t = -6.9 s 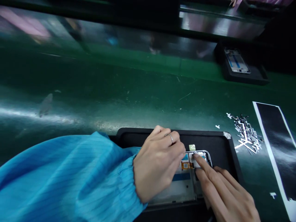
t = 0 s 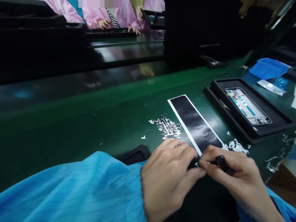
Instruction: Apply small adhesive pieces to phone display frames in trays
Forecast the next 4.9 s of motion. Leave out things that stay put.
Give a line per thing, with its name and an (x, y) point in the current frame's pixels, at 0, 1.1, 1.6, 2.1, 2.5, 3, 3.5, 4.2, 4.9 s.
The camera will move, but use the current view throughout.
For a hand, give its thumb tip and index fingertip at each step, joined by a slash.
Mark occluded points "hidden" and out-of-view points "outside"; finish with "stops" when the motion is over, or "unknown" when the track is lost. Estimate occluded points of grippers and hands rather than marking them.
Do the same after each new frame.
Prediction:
black tweezers: (221, 163) (245, 160) (246, 160) (244, 158) (248, 159) (256, 166) (255, 166) (256, 166) (264, 173)
left hand: (200, 165)/(196, 172) (210, 171)/(204, 171) (210, 171)/(205, 169) (208, 171)/(206, 170) (209, 171)/(205, 172) (203, 163)/(211, 168) (202, 163)/(212, 168) (203, 164)/(211, 170) (209, 163)/(214, 171)
right hand: (201, 162)/(208, 179) (221, 157)/(221, 156) (224, 159)/(224, 156) (222, 156)/(222, 156) (227, 158)/(226, 156) (231, 161)/(231, 159) (229, 161)/(228, 160) (228, 162)/(228, 160) (241, 167)/(237, 165)

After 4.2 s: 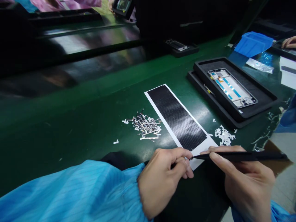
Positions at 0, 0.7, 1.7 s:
black tweezers: (240, 156) (249, 164) (227, 199)
small black adhesive strip: (191, 158) (193, 161) (184, 197)
left hand: (187, 160)/(196, 164) (192, 159)/(197, 168) (175, 187)/(179, 213)
right hand: (212, 155)/(211, 153) (225, 159)/(221, 158) (190, 194)/(187, 208)

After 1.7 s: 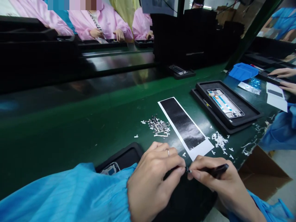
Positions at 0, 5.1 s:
left hand: (182, 161)/(184, 178) (81, 176)/(103, 178)
right hand: (191, 168)/(189, 180) (109, 191)/(113, 187)

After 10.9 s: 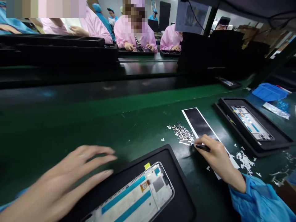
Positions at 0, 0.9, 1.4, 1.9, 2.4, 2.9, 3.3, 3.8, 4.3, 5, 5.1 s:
black tweezers: (202, 147) (219, 156) (243, 158) (254, 168) (237, 168) (255, 167) (265, 161) (263, 170) (263, 171) (268, 173) (266, 172)
white sheet of black adhesive strips: (206, 136) (206, 136) (206, 136) (206, 136) (206, 136) (206, 136) (207, 136) (208, 139) (206, 139) (208, 141) (208, 141)
left hand: (104, 172)/(120, 162) (200, 153)/(200, 160) (220, 150)/(222, 155) (211, 164)/(216, 174) (224, 163)/(227, 179) (216, 168)/(215, 177) (221, 169)/(216, 172) (228, 174)/(224, 177) (226, 175)/(225, 175) (221, 165)/(223, 177) (222, 169)/(223, 178)
right hand: (197, 145)/(195, 148) (209, 154)/(214, 164) (223, 157)/(221, 163) (239, 166)/(238, 173) (223, 168)/(228, 185) (245, 166)/(240, 166) (243, 159)/(241, 160) (241, 166)/(239, 165) (241, 165)/(240, 165) (249, 166)/(246, 166) (248, 166)/(245, 167)

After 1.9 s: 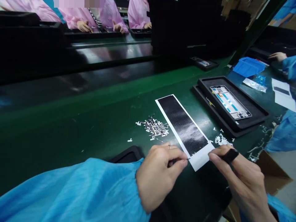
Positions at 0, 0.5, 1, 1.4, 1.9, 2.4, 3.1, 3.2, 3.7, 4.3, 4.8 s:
black tweezers: (229, 157) (212, 159) (230, 154) (241, 143) (240, 153) (240, 154) (244, 156) (241, 157) (237, 158) stops
left hand: (184, 159)/(189, 170) (194, 158)/(199, 174) (189, 163)/(191, 170) (195, 162)/(194, 163) (203, 167)/(201, 167) (201, 167)/(203, 165) (197, 157)/(199, 169) (198, 160)/(200, 170) (197, 161)/(202, 168) stops
right hand: (213, 157)/(212, 165) (195, 163)/(201, 180) (220, 155)/(216, 155) (220, 145)/(219, 146) (218, 152)/(218, 151) (219, 150)/(218, 151) (226, 151)/(223, 152) (224, 153)/(221, 153) (219, 154)/(214, 156) (217, 155)/(214, 155) (216, 158)/(214, 156)

